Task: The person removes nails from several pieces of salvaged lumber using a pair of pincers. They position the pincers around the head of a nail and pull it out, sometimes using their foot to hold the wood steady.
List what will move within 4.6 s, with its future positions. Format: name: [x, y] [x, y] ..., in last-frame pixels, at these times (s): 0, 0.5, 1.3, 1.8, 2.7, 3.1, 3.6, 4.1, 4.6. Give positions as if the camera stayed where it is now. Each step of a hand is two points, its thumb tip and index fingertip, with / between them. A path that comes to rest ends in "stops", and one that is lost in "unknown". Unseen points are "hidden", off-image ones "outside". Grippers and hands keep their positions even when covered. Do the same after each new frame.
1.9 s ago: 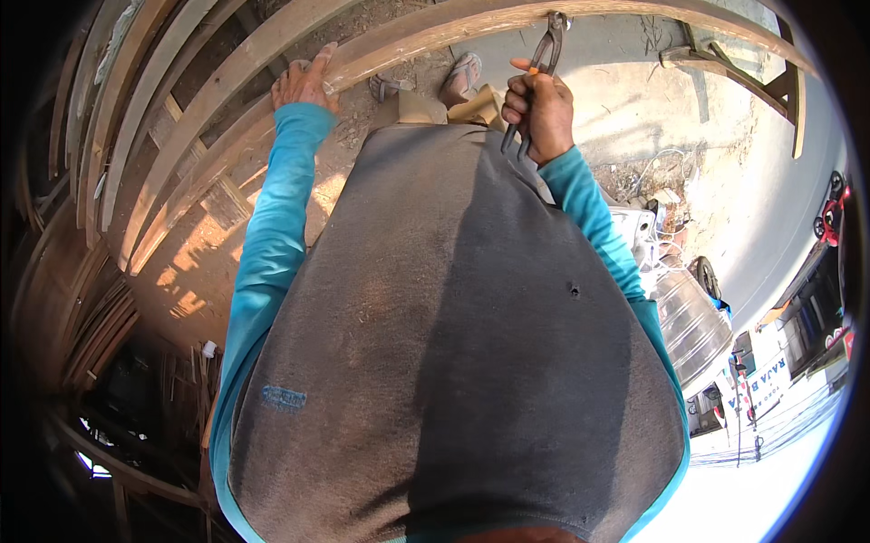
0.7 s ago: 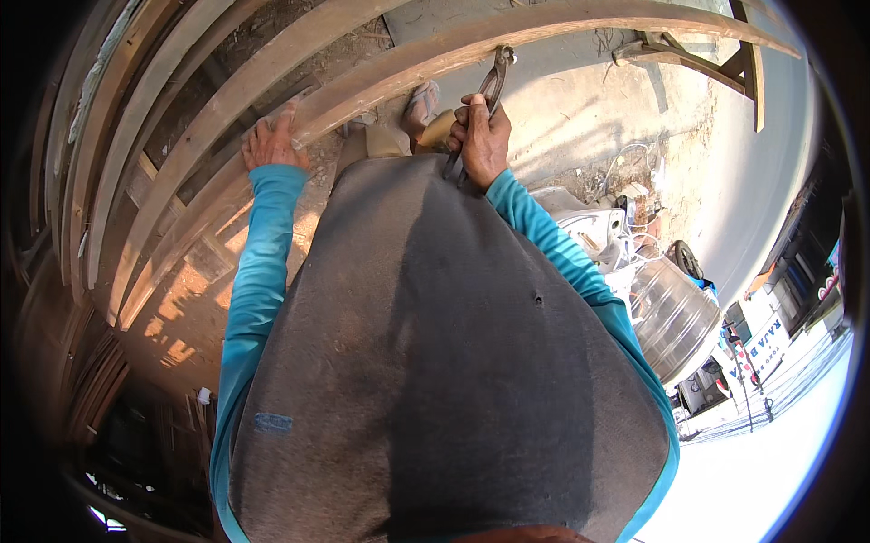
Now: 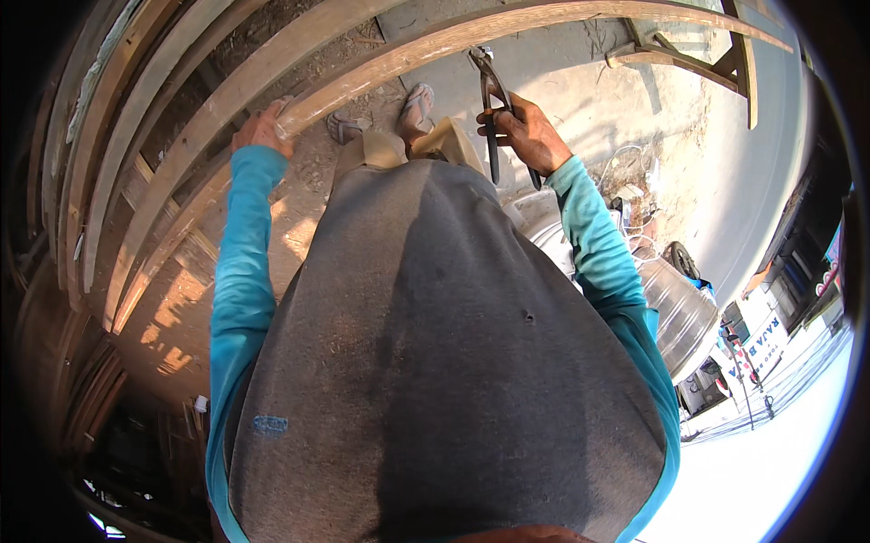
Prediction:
metal pincers: [493, 102] [520, 83] [522, 136] [444, 135] [444, 132] [442, 145] [469, 141] [487, 145] [423, 148]
long wooden beam: [374, 68] [367, 80] [351, 82] [334, 90] [327, 108] stops
left hand: [290, 143]/[278, 105] [290, 142]/[285, 100] [294, 142]/[274, 101] [262, 164]/[256, 119] [263, 177]/[262, 128] stops
right hand: [502, 113]/[491, 105] [526, 95]/[526, 80] [528, 144]/[509, 134] [452, 158]/[440, 128] [452, 139]/[432, 125] [447, 161]/[436, 142] [461, 154]/[459, 141] [475, 152]/[475, 149] [436, 172]/[424, 147]

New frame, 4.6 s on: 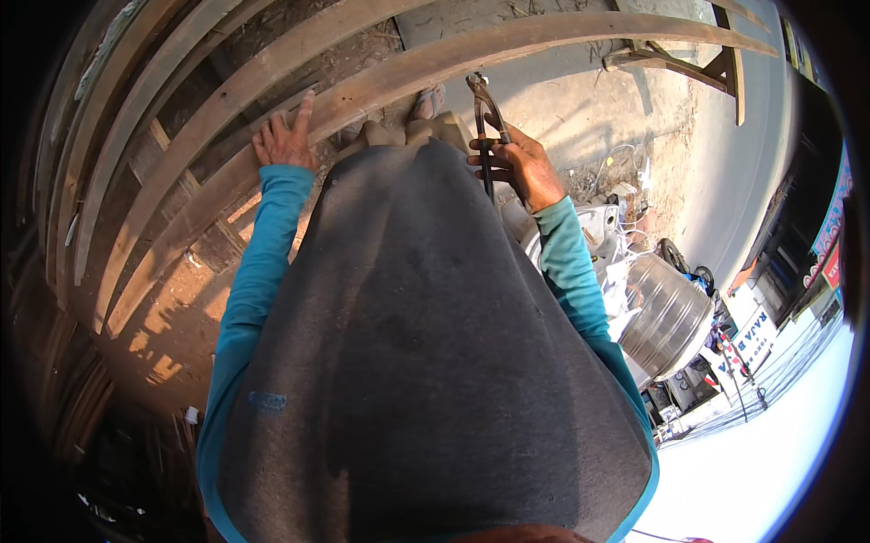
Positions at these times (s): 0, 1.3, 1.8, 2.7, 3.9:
metal pincers: [488, 125] [468, 121] [467, 131] [456, 129] [486, 114]
long wooden beam: [383, 83] [372, 75] [369, 85] [364, 77] [357, 89]
left hand: [304, 149]/[312, 97] [305, 138]/[312, 86] stops
right hand: [503, 146]/[485, 125] [476, 138]/[466, 114] [465, 135]/[441, 132] [463, 138]/[453, 121] [484, 128]/[490, 120]

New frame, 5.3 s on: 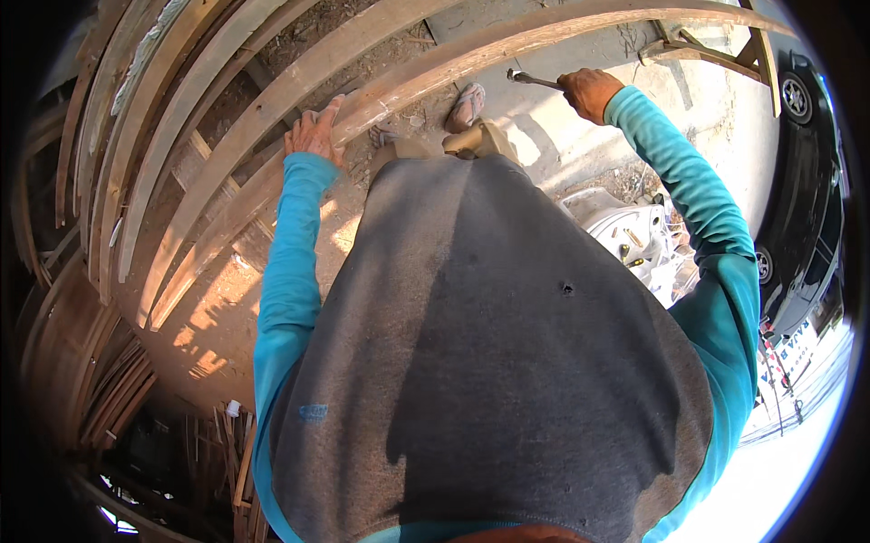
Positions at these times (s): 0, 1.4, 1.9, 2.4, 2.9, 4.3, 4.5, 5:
metal pincers: [548, 84] [537, 120] [570, 105] [559, 107] [562, 163] [620, 57] [546, 56] [638, 86]
long wooden beam: [394, 90] outside outside outside outside [456, 52] stops
left hand: [335, 150]/[338, 99] [498, 100]/[489, 97] [501, 60]/[492, 63] [526, 103]/[520, 100] [517, 84]/[514, 73] [518, 33]/[525, 15] [519, 33]/[522, 18] [518, 32]/[517, 22]
right hand: [571, 94]/[569, 91] [538, 114]/[537, 115] [571, 102]/[561, 104] [560, 106]/[552, 102] [564, 160]/[560, 155] [586, 80]/[615, 63] [542, 89]/[573, 55] [571, 78]/[605, 59]

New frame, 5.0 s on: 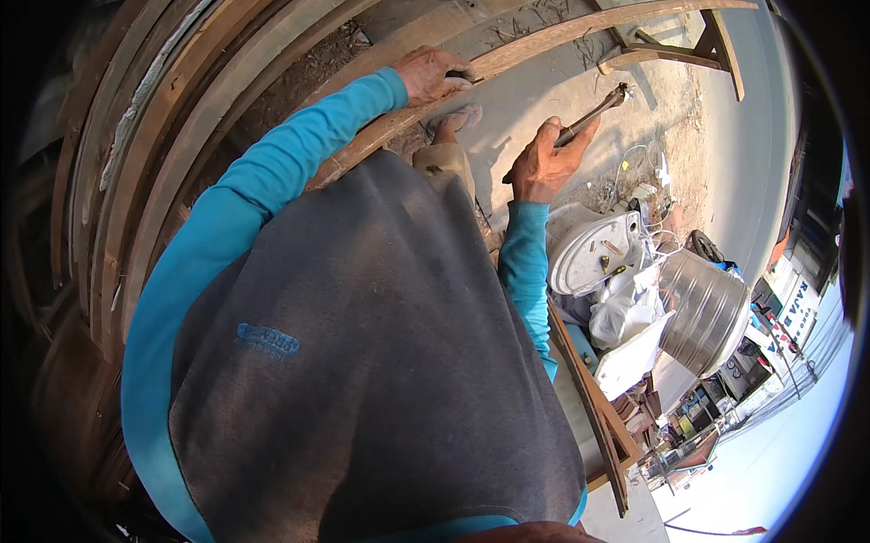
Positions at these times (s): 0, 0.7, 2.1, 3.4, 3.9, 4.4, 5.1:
metal pincers: [580, 125] [495, 117] [505, 133] [554, 118] [481, 118] [518, 130] [485, 148]
long wooden beam: [405, 113] [395, 127] [389, 124] [385, 131] [389, 128] [390, 125] [383, 128]
left hand: [463, 87]/[462, 76] [465, 94]/[461, 82] [470, 89]/[461, 70] [462, 96]/[462, 87] [461, 95]/[459, 85] [467, 96]/[460, 81] [449, 78]/[442, 71]
right hand: [515, 130]/[547, 102] [508, 134]/[546, 112] [487, 152]/[502, 136] [520, 134]/[555, 116] [483, 144]/[511, 117] [495, 145]/[510, 134] [490, 160]/[485, 145]

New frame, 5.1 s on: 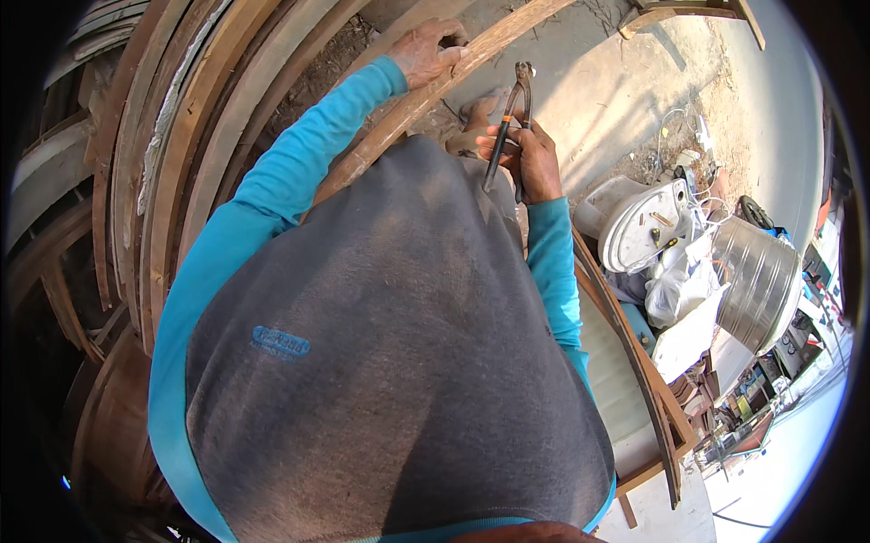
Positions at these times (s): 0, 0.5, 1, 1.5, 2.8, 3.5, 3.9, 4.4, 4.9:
metal pincers: [511, 119] [492, 131] [484, 127] [484, 137] [492, 150] [524, 133] [485, 160] [484, 166] [499, 151]
long wooden beam: [405, 113] [396, 129] [389, 133] [381, 149] [390, 153] [372, 156] [384, 150] [386, 144] [387, 141]
left hand: [461, 53]/[453, 48] [364, 174]/[341, 148] [313, 152]/[306, 129] [342, 221]/[323, 184] [335, 236]/[323, 190] [329, 222]/[319, 184] [347, 205]/[339, 163] [348, 206]/[339, 164] [352, 195]/[345, 159]
right hand: [518, 131]/[511, 117] [506, 143]/[482, 128] [496, 140]/[480, 126] [501, 145]/[481, 130] [491, 153]/[476, 164] [514, 143]/[509, 132] [505, 179]/[481, 156] [501, 179]/[481, 165] [511, 164]/[497, 142]

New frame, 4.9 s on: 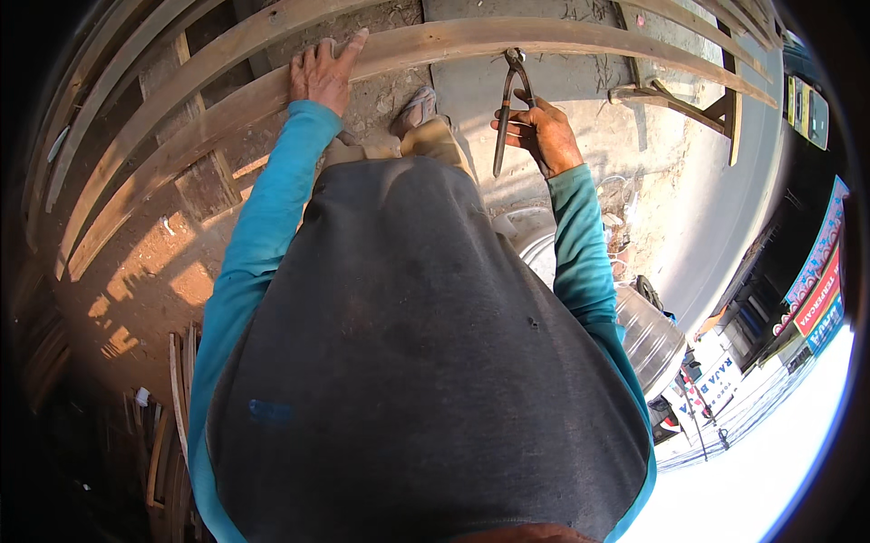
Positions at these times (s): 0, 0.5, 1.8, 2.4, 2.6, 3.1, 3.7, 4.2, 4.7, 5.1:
metal pincers: [515, 103] [476, 110] [487, 102] [481, 103] [483, 100] [529, 69] [522, 138] [465, 123] [456, 120] [452, 128]
long wooden beam: [401, 48] [403, 46] [440, 56] [426, 48] [418, 49] [421, 46] [422, 33] [368, 39] [350, 38] [343, 62]
left hand: [334, 79]/[361, 34] [333, 75]/[365, 33] [339, 82]/[360, 44] [345, 73]/[363, 42] [343, 77]/[360, 43] [342, 90]/[355, 44] [338, 82]/[334, 31] [278, 102]/[271, 55] [269, 94]/[272, 56] [259, 106]/[271, 76]
right hand: [525, 116]/[513, 97] [484, 126]/[480, 109] [480, 126]/[482, 97] [478, 113]/[480, 109] [480, 109]/[484, 108] [553, 87]/[549, 80] [519, 135]/[506, 135] [468, 135]/[459, 117] [459, 144]/[449, 121] [456, 152]/[451, 128]

